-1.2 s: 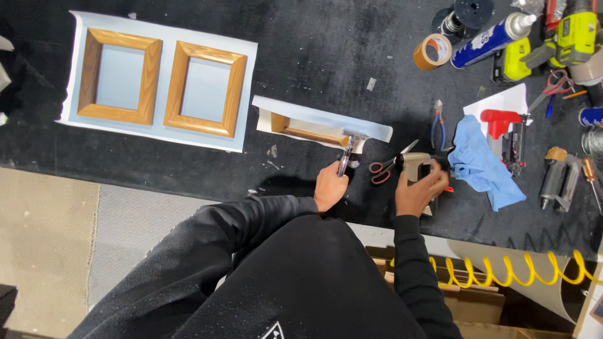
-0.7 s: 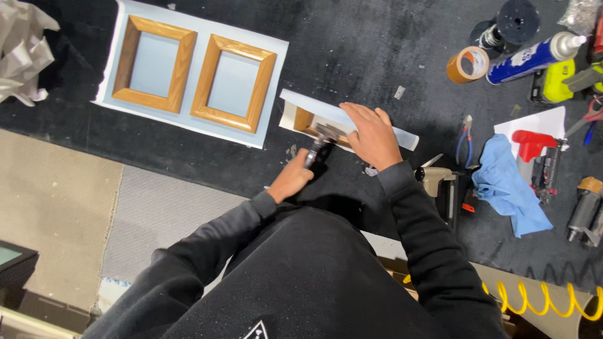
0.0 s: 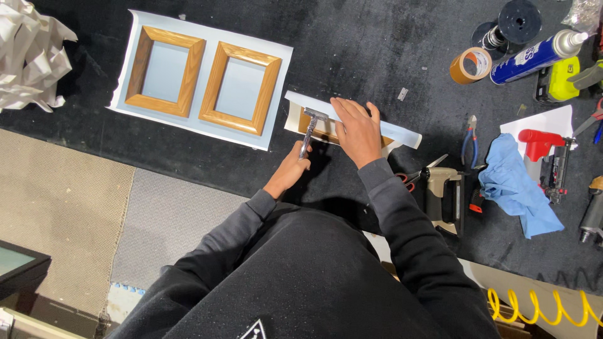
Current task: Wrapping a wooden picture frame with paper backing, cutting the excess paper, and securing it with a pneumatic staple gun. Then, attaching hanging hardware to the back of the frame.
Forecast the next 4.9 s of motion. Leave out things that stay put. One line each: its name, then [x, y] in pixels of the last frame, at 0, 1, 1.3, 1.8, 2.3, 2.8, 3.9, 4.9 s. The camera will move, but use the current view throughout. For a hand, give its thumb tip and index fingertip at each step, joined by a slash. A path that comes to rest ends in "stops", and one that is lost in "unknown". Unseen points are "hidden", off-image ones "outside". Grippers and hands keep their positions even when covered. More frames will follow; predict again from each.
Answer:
wooden frame wrapped in pale blue paper: [349, 123] [348, 123] [347, 121] [348, 131] [349, 130] [345, 135] [307, 121] [350, 125]
beige pneumatic staple gun: [445, 198] [445, 198] [445, 198] [442, 191] [435, 195] [318, 173] [311, 139] [447, 208]
red-handled scissors: [417, 175] [417, 175] [417, 175] [417, 175] [417, 175] [417, 175] [417, 175] [437, 171]
left hand: [308, 166]/[309, 153] [306, 156]/[307, 157] [304, 159]/[305, 162] [303, 167]/[305, 169] [304, 165]/[307, 168] [306, 168]/[305, 157] [310, 172]/[311, 175] [306, 156]/[306, 160]
right hand: [338, 120]/[332, 101] [337, 114]/[329, 98] [335, 116]/[329, 98] [424, 209]/[450, 199] [415, 212]/[431, 200] [321, 194]/[322, 167] [325, 137]/[326, 136] [424, 213]/[452, 207]

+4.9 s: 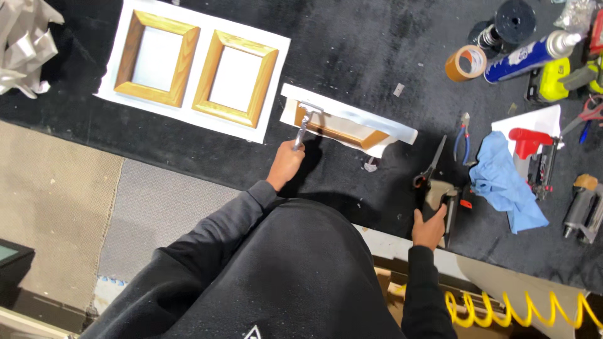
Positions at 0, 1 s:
wooden frame wrapped in pale blue paper: [346, 121] [329, 154]
metal canvas pliers: [303, 127] [270, 191]
beige pneumatic staple gun: [439, 204] [457, 192]
left hand: [301, 151]/[302, 155] [257, 215]/[263, 207]
right hand: [417, 209]/[444, 203] [358, 188]/[352, 181]

